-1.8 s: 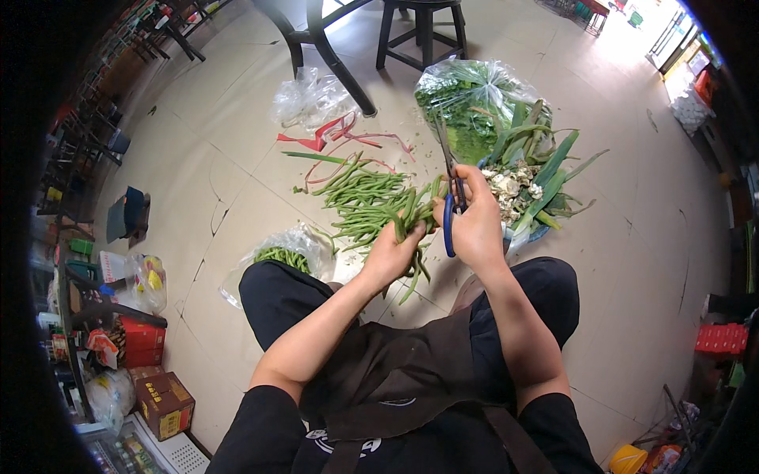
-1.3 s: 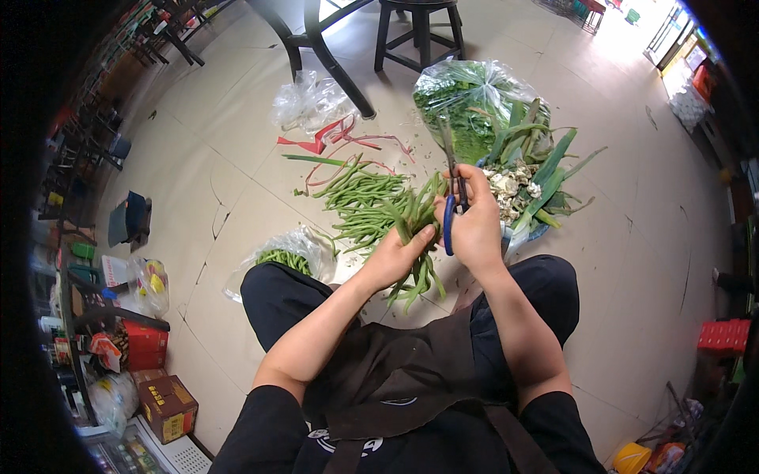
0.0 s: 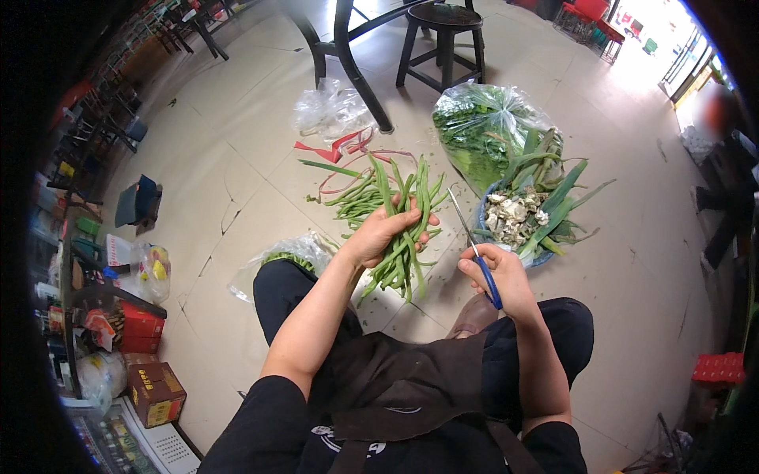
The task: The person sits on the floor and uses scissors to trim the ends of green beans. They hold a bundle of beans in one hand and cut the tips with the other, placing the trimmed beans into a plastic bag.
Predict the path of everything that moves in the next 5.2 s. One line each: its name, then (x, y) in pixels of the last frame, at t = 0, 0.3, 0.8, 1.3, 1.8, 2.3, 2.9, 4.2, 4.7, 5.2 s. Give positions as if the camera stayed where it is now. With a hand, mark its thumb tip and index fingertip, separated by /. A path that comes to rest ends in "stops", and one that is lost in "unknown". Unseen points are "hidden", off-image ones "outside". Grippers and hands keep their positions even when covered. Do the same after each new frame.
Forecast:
blue-handled scissors: (476, 250) (485, 247) (482, 251) (484, 253) (486, 252) (487, 252) (474, 254) (467, 254) (480, 253) (498, 239)
left hand: (418, 209)/(422, 206) (424, 208)/(422, 207) (434, 220)/(431, 216) (434, 236)/(429, 230) (430, 236)/(427, 223) (432, 240)/(429, 228) (434, 233)/(432, 226) (415, 227)/(404, 209) (418, 228)/(410, 211) (415, 218)/(439, 214)
right hand: (460, 263)/(463, 262) (469, 257)/(473, 259) (467, 262)/(474, 262) (470, 264)/(475, 259) (473, 266)/(475, 263) (472, 264)/(474, 261) (458, 269)/(466, 262) (457, 269)/(470, 258) (464, 258)/(471, 256) (480, 242)/(481, 240)

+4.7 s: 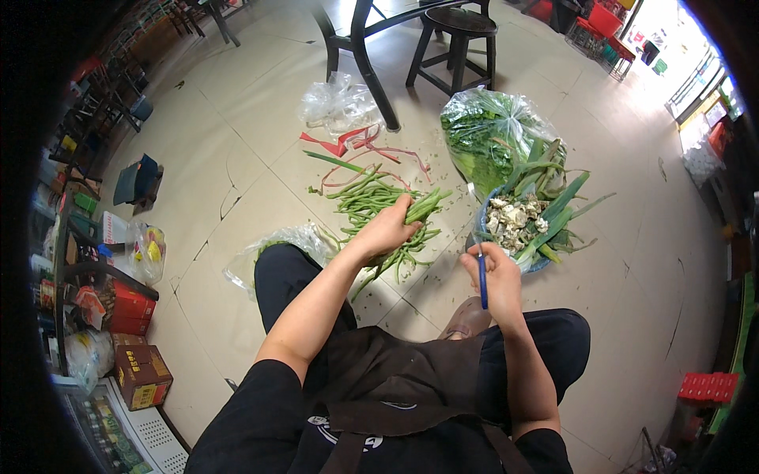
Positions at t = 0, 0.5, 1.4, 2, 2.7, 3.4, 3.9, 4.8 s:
blue-handled scissors: (480, 254) (500, 241) (431, 274) (439, 264) (419, 252) (424, 254) (444, 251) (440, 261)
bunch of green beans: (401, 225) (402, 233) (378, 180) (382, 182) (388, 187) (385, 182) (392, 178) (386, 171)
left hand: (421, 226)/(413, 208) (421, 215)/(444, 212) (358, 165)/(376, 155) (360, 168)/(379, 157) (368, 171)/(384, 164) (370, 164)/(386, 157) (366, 160)/(381, 151) (357, 157)/(370, 147)
right hand: (465, 258)/(472, 256) (482, 242)/(483, 241) (413, 278)/(422, 269) (420, 261)/(422, 265) (403, 250)/(408, 256) (408, 255)/(408, 261) (435, 245)/(423, 248) (455, 255)/(420, 266)

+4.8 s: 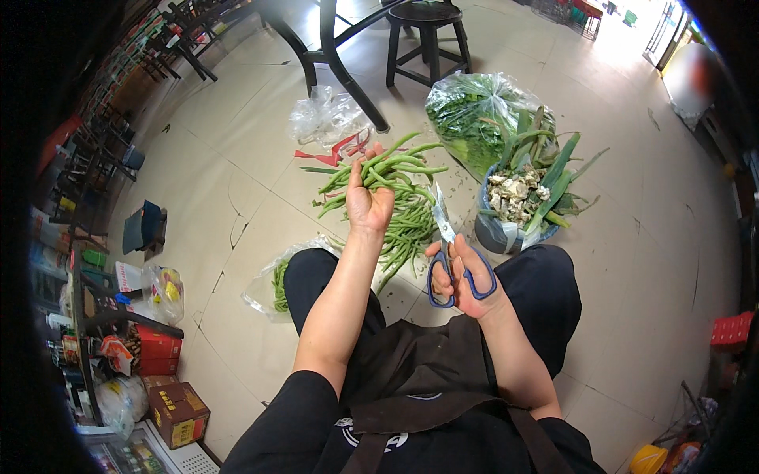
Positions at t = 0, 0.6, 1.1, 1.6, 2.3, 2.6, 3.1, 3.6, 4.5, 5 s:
blue-handled scissors: (449, 243) (460, 240) (448, 241) (455, 241) (462, 238) (466, 237) (458, 240) (480, 236) (484, 235) (472, 235)
bunch of green beans: (382, 169) (389, 171) (391, 179) (394, 179) (400, 191) (399, 190) (392, 186) (395, 192) (385, 194) (345, 194)
left hand: (352, 161)/(363, 149) (359, 159)/(370, 152) (363, 159)/(375, 154) (368, 163)/(380, 156) (377, 165)/(389, 166) (379, 165)/(389, 166) (371, 163)/(380, 165) (413, 175)/(419, 168) (371, 173)/(387, 163) (348, 162)/(343, 162)
right hand: (463, 235)/(431, 252) (458, 234)/(442, 245) (430, 252)/(436, 244) (435, 245)/(438, 249) (443, 242)/(449, 237) (448, 239)/(451, 245) (443, 244)/(443, 248) (466, 232)/(462, 240) (472, 230)/(469, 233) (456, 236)/(456, 238)

